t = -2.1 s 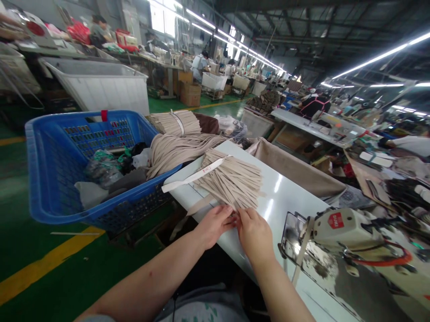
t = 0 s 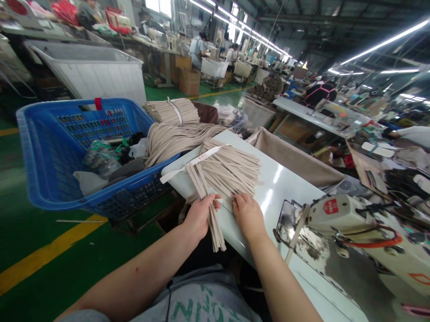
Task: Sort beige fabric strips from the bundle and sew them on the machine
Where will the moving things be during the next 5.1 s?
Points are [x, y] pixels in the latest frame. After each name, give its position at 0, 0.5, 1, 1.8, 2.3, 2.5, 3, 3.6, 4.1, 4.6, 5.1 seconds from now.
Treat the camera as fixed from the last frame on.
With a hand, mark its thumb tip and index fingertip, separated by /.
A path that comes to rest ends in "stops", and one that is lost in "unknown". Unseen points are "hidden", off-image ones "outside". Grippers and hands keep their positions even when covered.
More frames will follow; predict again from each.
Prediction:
bunch of beige fabric strips: [209, 206] [211, 208] [204, 215] [204, 216] [202, 214] [201, 213] [201, 214] [203, 211] [203, 212] [205, 212] [208, 210]
left hand: [215, 194]/[219, 197] [218, 196]/[216, 198] [212, 201]/[212, 202] [211, 202]/[212, 204] [208, 202]/[211, 199] [207, 202]/[210, 198] [211, 198]/[209, 199] [212, 201]/[212, 200] [212, 202]/[212, 201] [213, 200]/[214, 200] [215, 198]/[212, 199]
right hand: [236, 201]/[234, 200] [230, 202]/[230, 204] [231, 211]/[233, 210] [227, 207]/[233, 201] [233, 214]/[231, 213] [232, 215]/[231, 212] [234, 201]/[234, 192] [235, 206]/[233, 204] [230, 202]/[231, 192] [234, 203]/[233, 203] [235, 189]/[240, 181]

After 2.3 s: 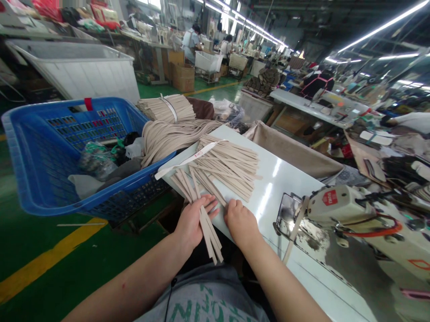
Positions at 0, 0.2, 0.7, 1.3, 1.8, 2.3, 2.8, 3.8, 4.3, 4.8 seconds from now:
right hand: [232, 210]/[230, 209] [231, 210]/[230, 208] [233, 196]/[233, 187] [234, 201]/[232, 199] [229, 197]/[229, 188] [233, 199]/[232, 199] [233, 184]/[238, 177] [237, 191]/[239, 192] [233, 200]/[234, 201] [240, 193]/[239, 199]

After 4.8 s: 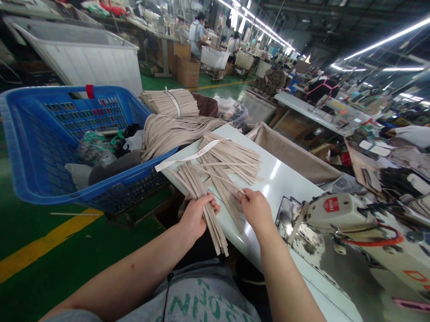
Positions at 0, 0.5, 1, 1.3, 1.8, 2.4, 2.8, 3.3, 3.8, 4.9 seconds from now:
right hand: [241, 194]/[240, 200] [238, 194]/[239, 199] [242, 194]/[242, 191] [235, 194]/[239, 194] [236, 194]/[237, 193] [236, 195]/[237, 194] [230, 195]/[234, 194] [230, 197]/[231, 199] [224, 201]/[232, 199] [227, 210]/[227, 205]

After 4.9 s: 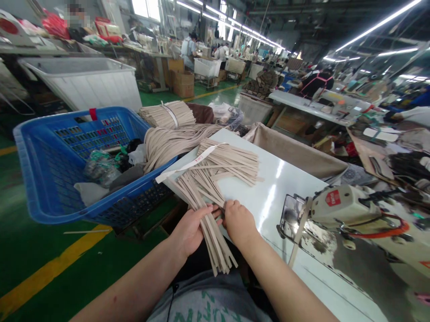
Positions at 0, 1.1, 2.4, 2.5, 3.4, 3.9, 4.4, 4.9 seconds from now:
left hand: [213, 208]/[213, 205] [208, 204]/[204, 203] [212, 205]/[208, 202] [212, 205]/[208, 202] [212, 205]/[211, 202] [214, 198]/[214, 195] [216, 202]/[213, 200] [216, 202]/[212, 200]
right hand: [229, 214]/[228, 209] [231, 190]/[230, 183] [227, 195]/[230, 196] [228, 195]/[229, 197] [228, 201]/[227, 200] [222, 206]/[221, 206] [234, 186]/[231, 180] [235, 179]/[234, 180]

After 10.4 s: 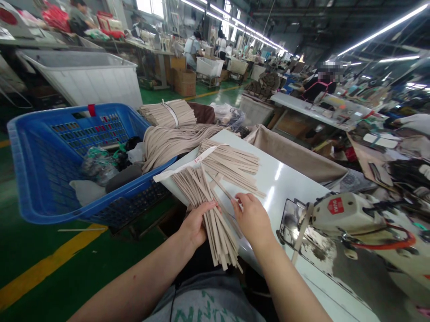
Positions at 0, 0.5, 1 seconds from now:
right hand: [233, 202]/[233, 201] [230, 209]/[229, 206] [232, 213]/[232, 211]

